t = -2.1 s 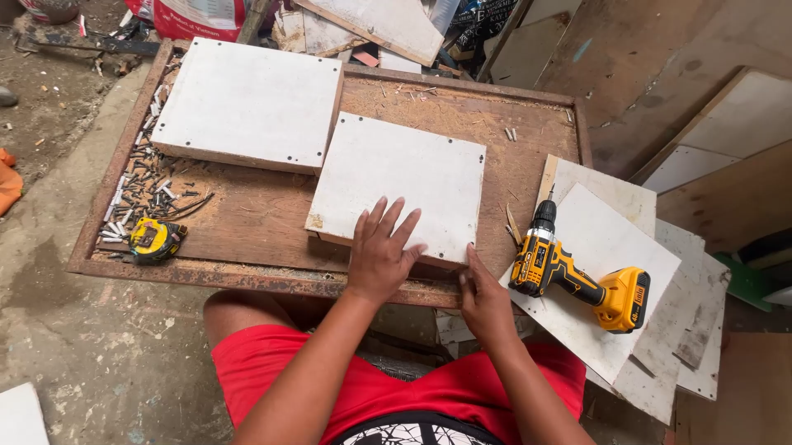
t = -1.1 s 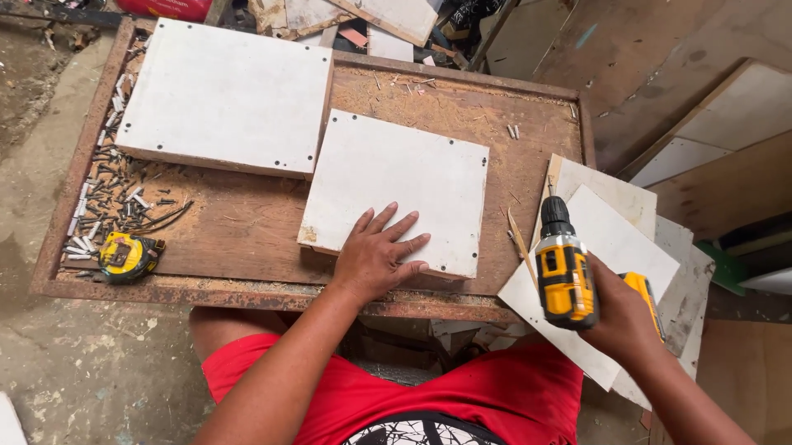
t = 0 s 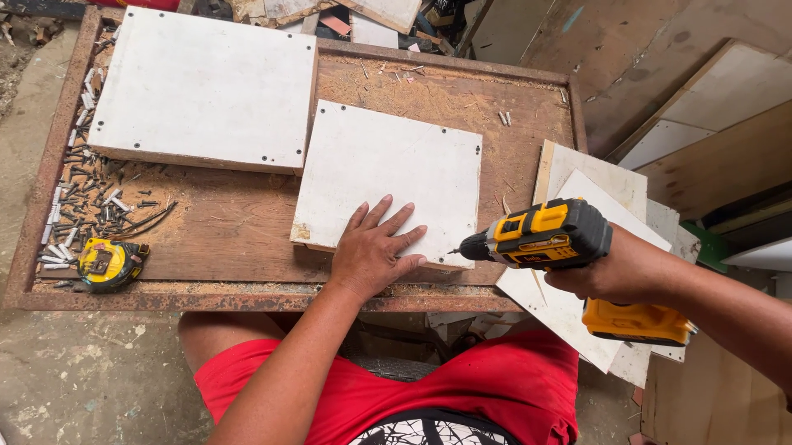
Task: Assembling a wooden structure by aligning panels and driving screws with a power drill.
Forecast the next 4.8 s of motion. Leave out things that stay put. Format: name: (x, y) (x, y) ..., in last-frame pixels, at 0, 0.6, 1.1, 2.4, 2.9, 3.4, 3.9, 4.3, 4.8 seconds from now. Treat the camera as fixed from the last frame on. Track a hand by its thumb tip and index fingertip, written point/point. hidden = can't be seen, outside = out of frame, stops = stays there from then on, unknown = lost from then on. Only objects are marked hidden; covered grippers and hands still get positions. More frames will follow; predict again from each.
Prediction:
yellow and black cordless drill: (567, 252) (563, 257) (542, 257) (529, 244) stops
left hand: (422, 260)/(424, 230) (423, 259)/(425, 228) (424, 259)/(425, 228) (430, 263)/(425, 230) (435, 262)/(426, 231) stops
right hand: (555, 277)/(537, 264) (551, 283)/(534, 265) (543, 289)/(532, 272) (539, 263)/(544, 266) stops

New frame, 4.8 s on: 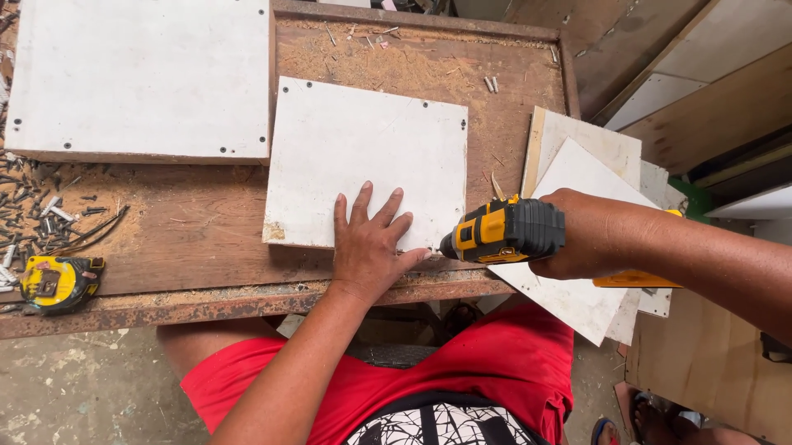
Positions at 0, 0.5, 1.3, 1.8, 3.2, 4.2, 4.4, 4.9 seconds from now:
yellow and black cordless drill: (517, 235) (513, 234) (519, 219) (521, 226) (516, 230) (508, 232) (508, 233) (500, 224)
left hand: (426, 253)/(410, 220) (426, 254)/(410, 220) (566, 255)/(526, 193) (568, 249)/(533, 197) (570, 252)/(532, 202) (561, 248)/(519, 200) (559, 249)/(518, 201) (554, 249)/(512, 202)
right hand: (533, 254)/(539, 258) (535, 256)/(534, 257) (525, 274)/(510, 246) (523, 274)/(510, 250) (526, 274)/(513, 256) (526, 271)/(514, 255) (527, 271)/(515, 255) (522, 255)/(520, 248)

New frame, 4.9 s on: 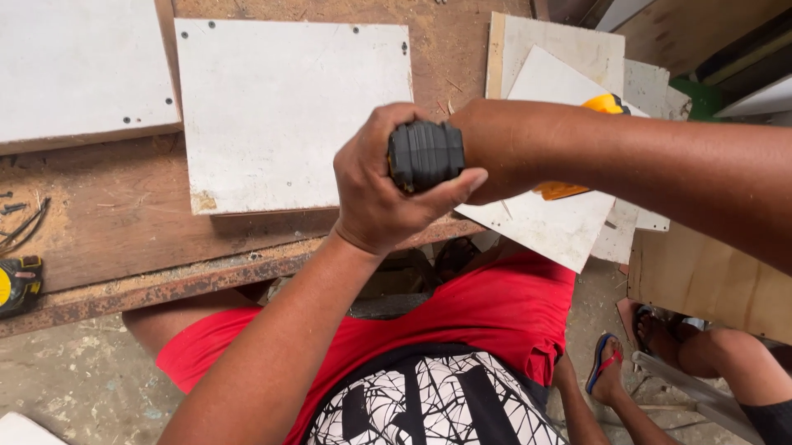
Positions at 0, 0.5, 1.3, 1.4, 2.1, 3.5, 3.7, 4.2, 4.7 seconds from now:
yellow and black cordless drill: (428, 156) (430, 165) (426, 159) (426, 161) (456, 141) (544, 151) stops
wooden box with white top panel: (295, 119) (295, 119) (295, 119) (295, 119) (305, 127) (301, 122) (308, 120) (334, 123) (332, 126)
left hand: (481, 177)/(423, 126) (487, 187)/(429, 138) (487, 185)/(426, 138) (486, 212)/(426, 135) (398, 206)/(377, 166) (239, 215)/(190, 182) (243, 211)/(200, 189) (311, 238)/(262, 215) (311, 231)/(285, 202)
right hand: (467, 188)/(467, 180) (474, 191)/(474, 185) (477, 187)/(473, 182) (479, 189)/(473, 183) (494, 196)/(485, 171) (391, 210)/(427, 173) (408, 195)/(425, 160) (426, 162)/(449, 126) (425, 171)/(435, 135)

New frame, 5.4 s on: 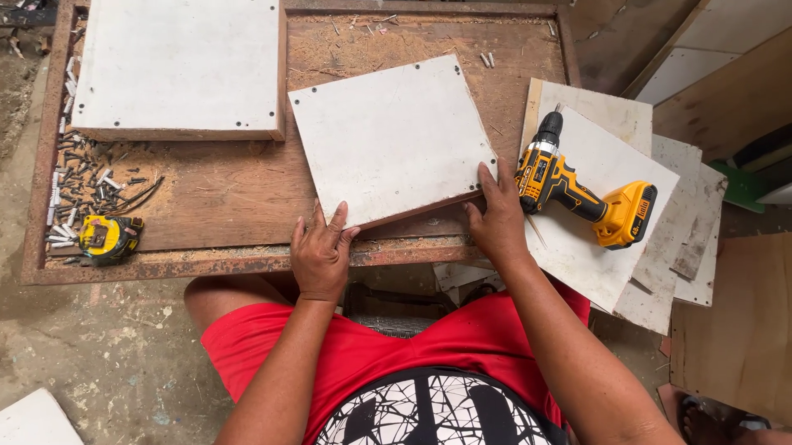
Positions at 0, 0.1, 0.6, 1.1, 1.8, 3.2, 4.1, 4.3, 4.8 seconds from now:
yellow and black cordless drill: (574, 192) (574, 192) (574, 192) (574, 192) (574, 192) (510, 302) (477, 342) (492, 332) (520, 316)
small black screw: hidden hidden hidden hidden hidden hidden (382, 257) (377, 264) (360, 266)
left hand: (358, 230)/(346, 203) (359, 230)/(346, 203) (359, 230)/(345, 205) (358, 229)/(345, 204) (130, 184)/(135, 179) (312, 202)/(315, 203) (379, 245)/(384, 255) (380, 257)/(371, 253) (364, 260)/(361, 253)
right hand: (468, 205)/(481, 165) (471, 200)/(478, 167) (478, 190)/(473, 186) (459, 193)/(451, 182) (418, 217)/(418, 193) (488, 323)/(496, 300) (457, 353)/(456, 324) (477, 336)/(467, 330) (490, 386)/(484, 376)

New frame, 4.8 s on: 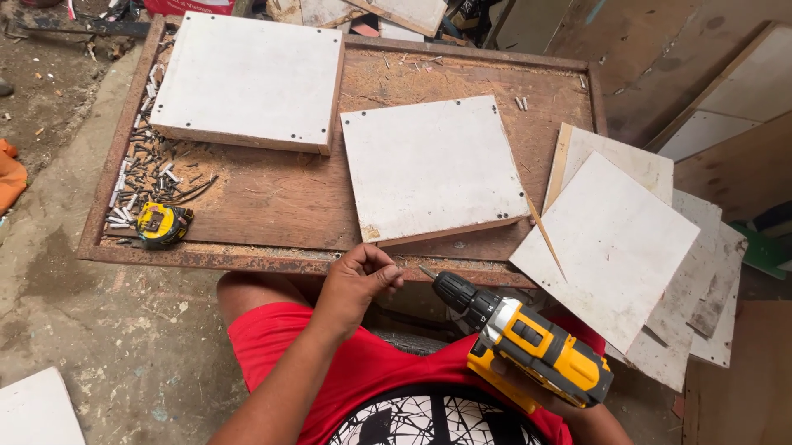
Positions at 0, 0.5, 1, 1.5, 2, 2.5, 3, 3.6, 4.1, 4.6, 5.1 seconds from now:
yellow and black cordless drill: (532, 350) (517, 355) (529, 274) (473, 177) (430, 181) (422, 185) (421, 186) (417, 184) (410, 192) (409, 185) (406, 186)
left hand: (398, 267)/(394, 261) (402, 277)/(411, 274) (404, 240)/(412, 238) (402, 219)/(406, 218) (393, 229)/(396, 230) (392, 230)/(392, 231) (388, 229)/(394, 234) stops
right hand: (497, 418)/(491, 406) (527, 399)/(520, 381) (538, 303)/(520, 266) (479, 226)/(481, 210) (455, 228)/(451, 211) (449, 226)/(445, 211) (447, 224)/(444, 213) (447, 220)/(444, 210) (446, 216)/(441, 210) stops

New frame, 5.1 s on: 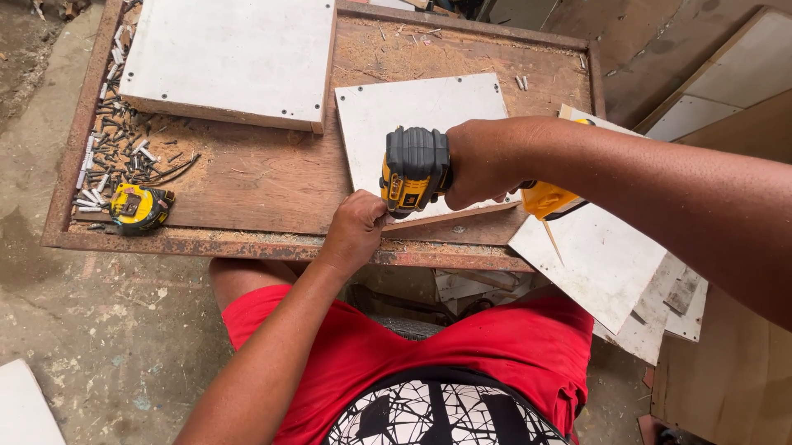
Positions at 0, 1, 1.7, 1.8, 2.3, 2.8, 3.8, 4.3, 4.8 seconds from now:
left hand: (394, 216)/(390, 222) (454, 223)/(405, 129) (454, 211)/(409, 161) (451, 214)/(407, 163) (445, 217)/(402, 166) stops
right hand: (456, 203)/(454, 192) (459, 200)/(452, 200) (465, 196)/(452, 205) (463, 196)/(451, 204) (463, 197)/(459, 205) (470, 193)/(468, 204) (470, 199)/(462, 203) stops

